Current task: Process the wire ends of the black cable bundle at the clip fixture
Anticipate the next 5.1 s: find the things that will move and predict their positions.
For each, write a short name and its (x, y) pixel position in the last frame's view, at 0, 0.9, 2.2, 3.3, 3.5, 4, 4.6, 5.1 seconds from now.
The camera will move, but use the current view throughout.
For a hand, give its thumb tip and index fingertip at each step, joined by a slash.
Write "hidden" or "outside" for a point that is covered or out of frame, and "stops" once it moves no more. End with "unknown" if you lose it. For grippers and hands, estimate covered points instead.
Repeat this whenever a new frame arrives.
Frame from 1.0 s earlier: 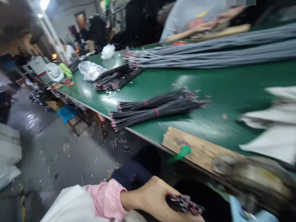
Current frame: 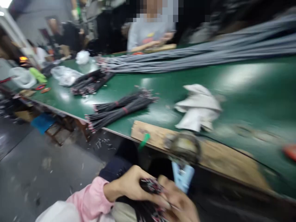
black cable bundle with stripped ends: (150, 200) (173, 202) (155, 203) (164, 205) (165, 205) stops
light blue clothespin clip: (183, 177) (185, 172) (187, 173) stops
left hand: (178, 219)/(158, 202) (189, 190)/(187, 192) (167, 187)/(155, 189) (170, 186)/(172, 189) (169, 184)/(171, 189) (170, 186)/(169, 186) (170, 186)/(170, 186) (171, 188)/(171, 186)
right hand: (174, 202)/(170, 206) (212, 164)/(177, 171) (182, 188)/(176, 187) (180, 186)/(176, 186) (178, 185)/(173, 186) (179, 183)/(177, 189) (178, 183)/(177, 183) (178, 182)/(175, 185)

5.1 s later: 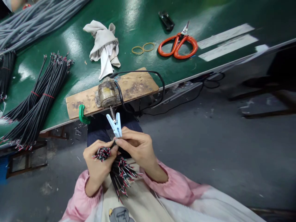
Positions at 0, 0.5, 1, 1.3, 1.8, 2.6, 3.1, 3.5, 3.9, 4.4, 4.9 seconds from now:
black cable bundle with stripped ends: (118, 166) (112, 171) (112, 165) (112, 164) (113, 172) (110, 174) (110, 174) (108, 175) (107, 173) (112, 172) (116, 160)
left hand: (117, 144)/(116, 143) (121, 149)/(119, 152) (119, 142)/(117, 144) (117, 140)/(118, 143) (121, 150)/(121, 153) (115, 147)/(118, 153) (113, 143)/(114, 150) (112, 143)/(113, 150) (112, 142)/(112, 150) (114, 140)/(112, 145) (114, 140)/(112, 144)
right hand: (116, 138)/(115, 143) (118, 134)/(117, 139) (115, 115)/(110, 131) (120, 110)/(111, 130) (123, 140)/(117, 150) (120, 143)/(117, 144) (117, 143)/(114, 143) (116, 141)/(115, 135) (113, 145)/(113, 137) (114, 140)/(115, 135) (124, 132)/(123, 132)

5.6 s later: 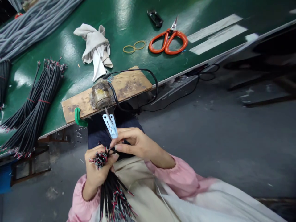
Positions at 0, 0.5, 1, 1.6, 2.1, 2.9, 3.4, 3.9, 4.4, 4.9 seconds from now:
black cable bundle with stripped ends: (110, 183) (114, 183) (110, 184) (107, 177) (111, 174) (107, 183) (109, 183) (110, 180) (110, 180) (113, 172)
left hand: (117, 151)/(111, 163) (117, 150)/(116, 154) (114, 147)/(115, 160) (113, 145)/(113, 146) (114, 141)/(115, 146) (116, 149)/(111, 159) (116, 148)/(107, 162) (114, 148)/(106, 161) (118, 149)/(118, 156) (117, 143)/(113, 144)
right hand: (113, 147)/(110, 150) (114, 141)/(117, 147) (119, 143)/(116, 147) (109, 111)/(104, 129) (118, 112)/(108, 132) (114, 143)/(112, 146) (117, 142)/(114, 149) (117, 141)/(115, 148) (116, 146)/(117, 150) (111, 113)/(105, 130)

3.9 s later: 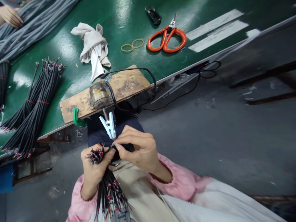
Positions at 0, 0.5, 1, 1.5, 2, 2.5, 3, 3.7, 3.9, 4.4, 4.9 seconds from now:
black cable bundle with stripped ends: (108, 180) (108, 180) (110, 172) (111, 172) (109, 182) (109, 178) (109, 177) (110, 177) (110, 176) (107, 173) (110, 179)
left hand: (113, 148)/(105, 161) (116, 149)/(116, 156) (115, 144)/(111, 144) (117, 143)/(114, 148) (126, 152)/(115, 160) (115, 146)/(113, 152) (114, 145)/(114, 152) (118, 151)/(115, 152) (116, 147)/(115, 151) (117, 147)/(115, 149) (113, 149)/(111, 150)
right hand: (115, 141)/(113, 148) (113, 146)/(115, 150) (108, 114)/(103, 130) (116, 119)/(109, 128) (111, 145)/(111, 150) (117, 144)/(118, 152) (118, 143)/(112, 147) (116, 147)/(113, 151) (116, 144)/(113, 148) (116, 139)/(112, 144) (119, 122)/(106, 136)

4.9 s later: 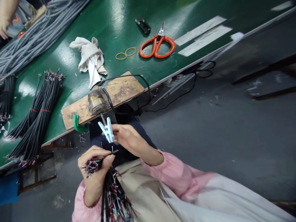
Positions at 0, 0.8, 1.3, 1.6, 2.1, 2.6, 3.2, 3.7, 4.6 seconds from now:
black cable bundle with stripped ends: (111, 183) (112, 178) (113, 177) (112, 178) (110, 181) (111, 188) (112, 180) (110, 181) (112, 178)
left hand: (113, 153)/(111, 154) (114, 148)/(114, 151) (112, 153)/(112, 156) (114, 153)/(113, 161) (115, 156)/(115, 167) (122, 158)/(115, 170) (116, 152)/(113, 157) (112, 152)/(113, 158) (112, 150)/(112, 153)
right hand: (117, 127)/(107, 141) (118, 126)/(112, 138) (117, 146)/(116, 151) (115, 144)/(113, 149) (115, 154)/(114, 159) (113, 156)/(113, 159) (115, 151)/(118, 156) (115, 147)/(111, 149) (114, 145)/(112, 150)

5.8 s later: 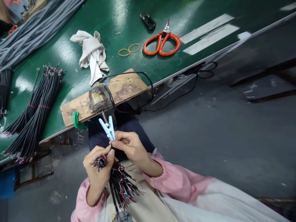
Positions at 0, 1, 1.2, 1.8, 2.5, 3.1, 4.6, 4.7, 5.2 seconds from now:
black cable bundle with stripped ends: (116, 175) (109, 180) (109, 174) (107, 175) (111, 175) (111, 169) (111, 176) stops
left hand: (113, 149)/(114, 146) (115, 151)/(113, 153) (114, 145)/(113, 148) (114, 149)/(115, 159) (116, 153)/(114, 154) (115, 146)/(115, 147) (114, 150)/(115, 159) (113, 149)/(114, 159) (111, 147)/(113, 154)
right hand: (110, 143)/(112, 148) (108, 118)/(102, 133) (106, 119)/(103, 132) (113, 138)/(112, 142) (112, 132)/(112, 140) (111, 115)/(107, 132) (117, 143)/(110, 148) (116, 146)/(111, 150) (118, 143)/(111, 144)

